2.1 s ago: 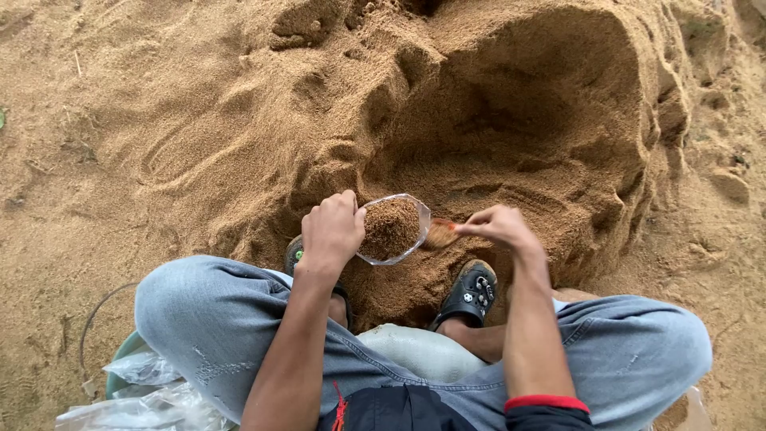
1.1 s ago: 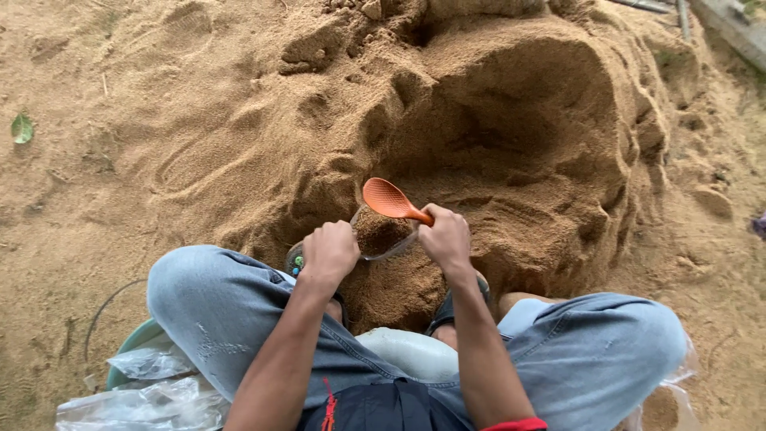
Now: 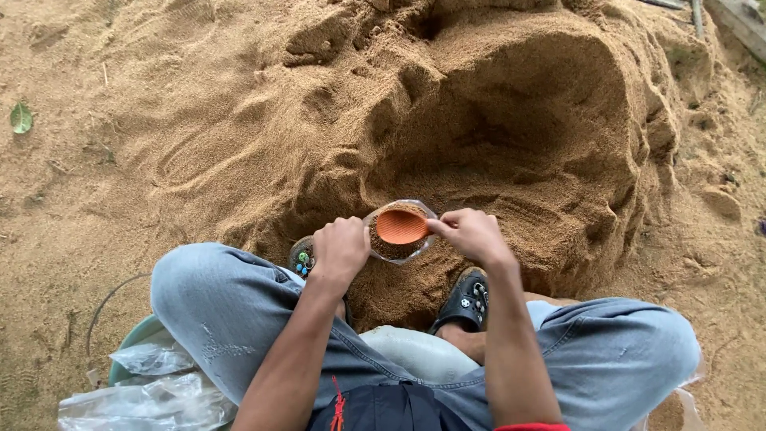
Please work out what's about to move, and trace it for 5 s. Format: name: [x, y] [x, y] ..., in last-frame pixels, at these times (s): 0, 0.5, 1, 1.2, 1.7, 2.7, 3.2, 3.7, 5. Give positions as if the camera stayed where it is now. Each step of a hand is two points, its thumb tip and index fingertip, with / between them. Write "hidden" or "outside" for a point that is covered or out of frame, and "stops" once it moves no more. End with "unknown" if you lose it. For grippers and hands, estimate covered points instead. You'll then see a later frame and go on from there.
orange plastic rice paddle: [410, 226] [444, 195] [509, 169] [521, 164] [455, 136] [442, 190] [464, 161] [420, 192] [429, 189]
clear plastic bag full of sawdust: [399, 235] [406, 231] [410, 238] [414, 238] [413, 234] [404, 235] [410, 233] [407, 233] [395, 221]
left hand: [366, 233]/[358, 241] [378, 218]/[363, 210] [397, 218]/[390, 208] [390, 220]/[391, 213] [388, 211]/[394, 207] [385, 216]/[374, 206] [381, 223]/[374, 223] [377, 213]/[378, 215] [365, 196]/[364, 203]
right hand: [426, 230]/[436, 245] [458, 202]/[457, 221] [495, 192]/[505, 181] [502, 195]/[514, 181] [464, 155]/[462, 151] [462, 199]/[464, 208] [471, 198]/[471, 189] [423, 206]/[423, 207] [431, 214]/[428, 211]

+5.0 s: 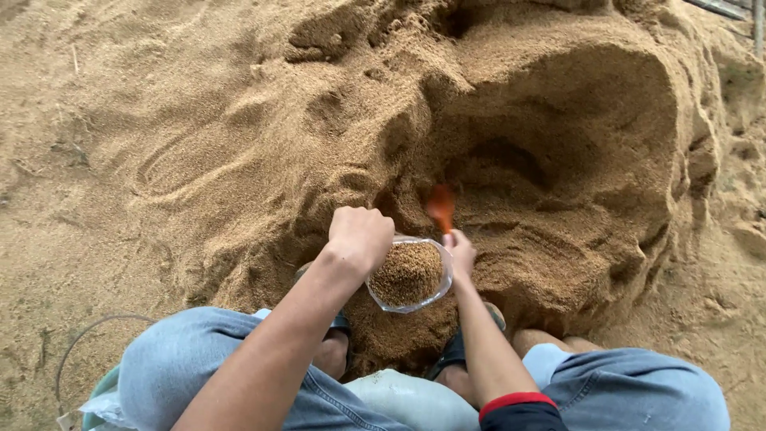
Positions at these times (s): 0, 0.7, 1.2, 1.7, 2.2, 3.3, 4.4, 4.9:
orange plastic rice paddle: [442, 212] [444, 204] [467, 186] [408, 223] [452, 213] [430, 279] [420, 289] [425, 270]
clear plastic bag full of sawdust: [408, 273] [407, 266] [409, 267] [407, 272] [410, 267] [420, 289] [419, 272] [419, 284]
left hand: [374, 242]/[372, 249] [373, 233]/[369, 237] [375, 237]/[371, 241] [369, 243]/[369, 247] [376, 243]/[373, 240] [383, 281]/[374, 294] [377, 270]/[370, 291] [379, 278]/[373, 293]
right hand: [443, 240]/[439, 236] [465, 226]/[467, 235] [486, 221]/[478, 211] [418, 255]/[413, 252] [472, 238]/[471, 245] [457, 291]/[467, 307] [448, 302]/[460, 316] [448, 281]/[458, 298]

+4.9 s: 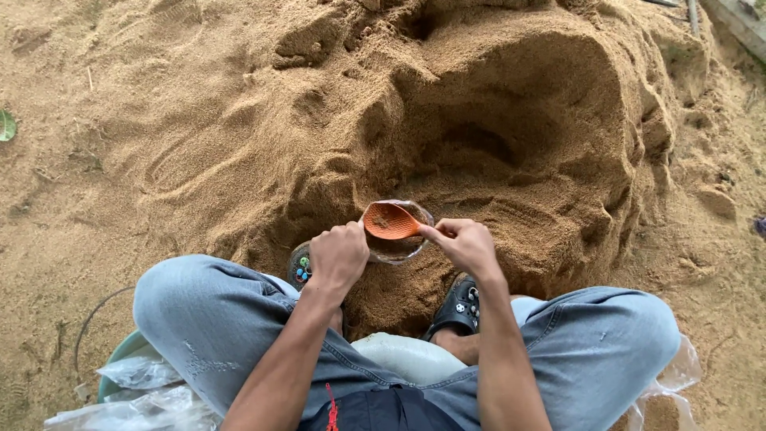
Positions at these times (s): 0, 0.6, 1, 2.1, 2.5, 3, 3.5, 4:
orange plastic rice paddle: [399, 223] [412, 221] [399, 201] [471, 174] outside outside outside outside
clear plastic bag full of sawdust: [394, 236] [388, 232] [393, 239] [435, 223] outside outside outside outside
left hand: [358, 231]/[355, 248] [352, 223]/[349, 243] [355, 232]/[356, 250] [394, 204]/[375, 223] [696, 122]/[621, 163] outside outside outside
right hand: [419, 230]/[430, 246] [429, 234]/[444, 249] [437, 235]/[431, 233] [494, 223]/[483, 230] outside unknown

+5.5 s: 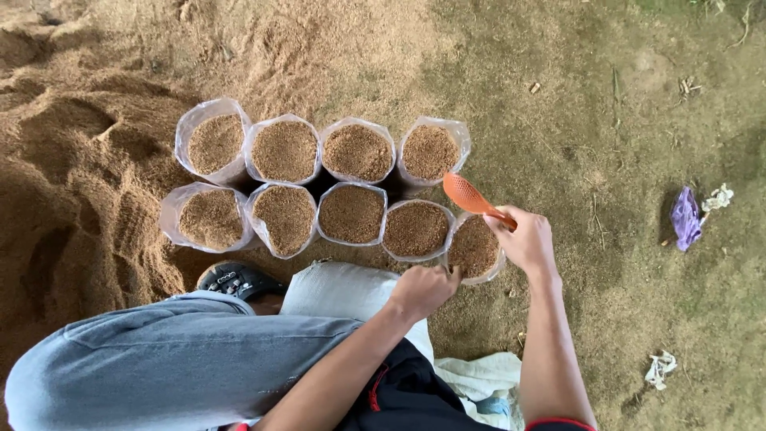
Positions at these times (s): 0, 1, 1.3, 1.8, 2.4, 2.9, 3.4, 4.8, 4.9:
orange plastic rice paddle: [473, 200] [364, 185] outside outside outside outside outside outside outside
left hand: [441, 279]/[451, 274] [329, 299]/[354, 301] outside outside outside outside outside outside outside
right hand: [487, 222]/[486, 218] [395, 215]/[397, 194] outside/[148, 417] outside outside outside outside outside outside

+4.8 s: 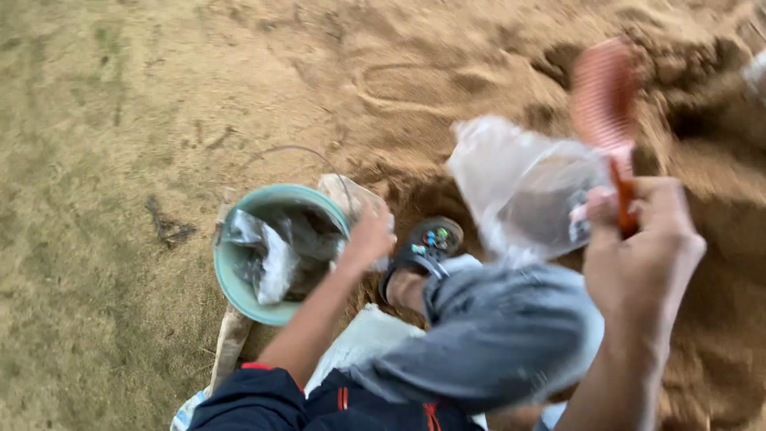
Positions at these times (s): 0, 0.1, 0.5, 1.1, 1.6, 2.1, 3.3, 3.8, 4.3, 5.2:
orange plastic rice paddle: [609, 120] [528, 117] [390, 156] [391, 166] [347, 215] [360, 180] [669, 263] [614, 252] [546, 281] [621, 260]
clear plastic bag: [527, 192] [479, 197] [381, 220] [368, 209] [355, 268] [343, 234] [611, 275] [595, 250] [581, 230] [582, 241]
crumpled clear plastic bag: [353, 201] [353, 201] [356, 208] [326, 227] [343, 232] [328, 233] hidden hidden hidden hidden
left hand: [384, 235]/[385, 206] [378, 238]/[390, 203] [391, 218]/[382, 206] [321, 237]/[306, 233] [342, 265]/[342, 267] [333, 258]/[308, 228] [609, 246]/[639, 253] [539, 208]/[557, 211] [524, 205]/[544, 199] [541, 212]/[560, 210]
right hand: [598, 196]/[612, 197] [546, 185]/[560, 177] [435, 193]/[442, 180] [427, 205]/[433, 194] [398, 233]/[392, 224] [398, 216]/[399, 207] [626, 309]/[644, 300] [617, 289]/[593, 291] [532, 304]/[532, 299] [624, 289]/[610, 294]

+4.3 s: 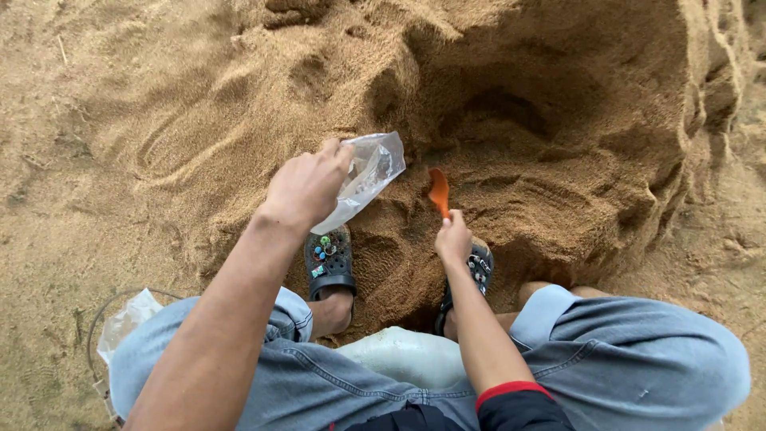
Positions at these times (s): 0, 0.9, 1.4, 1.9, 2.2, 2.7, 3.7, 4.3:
orange plastic rice paddle: [439, 193] [439, 156] [459, 144] [396, 208] [423, 166] [397, 165] [392, 183] [412, 142]
clear plastic bag: [363, 177] [377, 181] [371, 160] [363, 166] [369, 171] [372, 168] [335, 153] [365, 179]
left hand: [325, 180]/[341, 155] [347, 170]/[363, 152] [343, 172]/[354, 139] [334, 175]/[347, 156] [337, 171]/[348, 154] [348, 172]/[359, 135] [314, 175]/[315, 166] [341, 169]/[354, 142]
right hand: [444, 222]/[441, 217] [459, 180]/[458, 190] [458, 191]/[455, 183] [404, 232]/[400, 236] [435, 194]/[431, 200] [417, 198]/[411, 191] [406, 210]/[402, 216] [434, 173]/[433, 178]

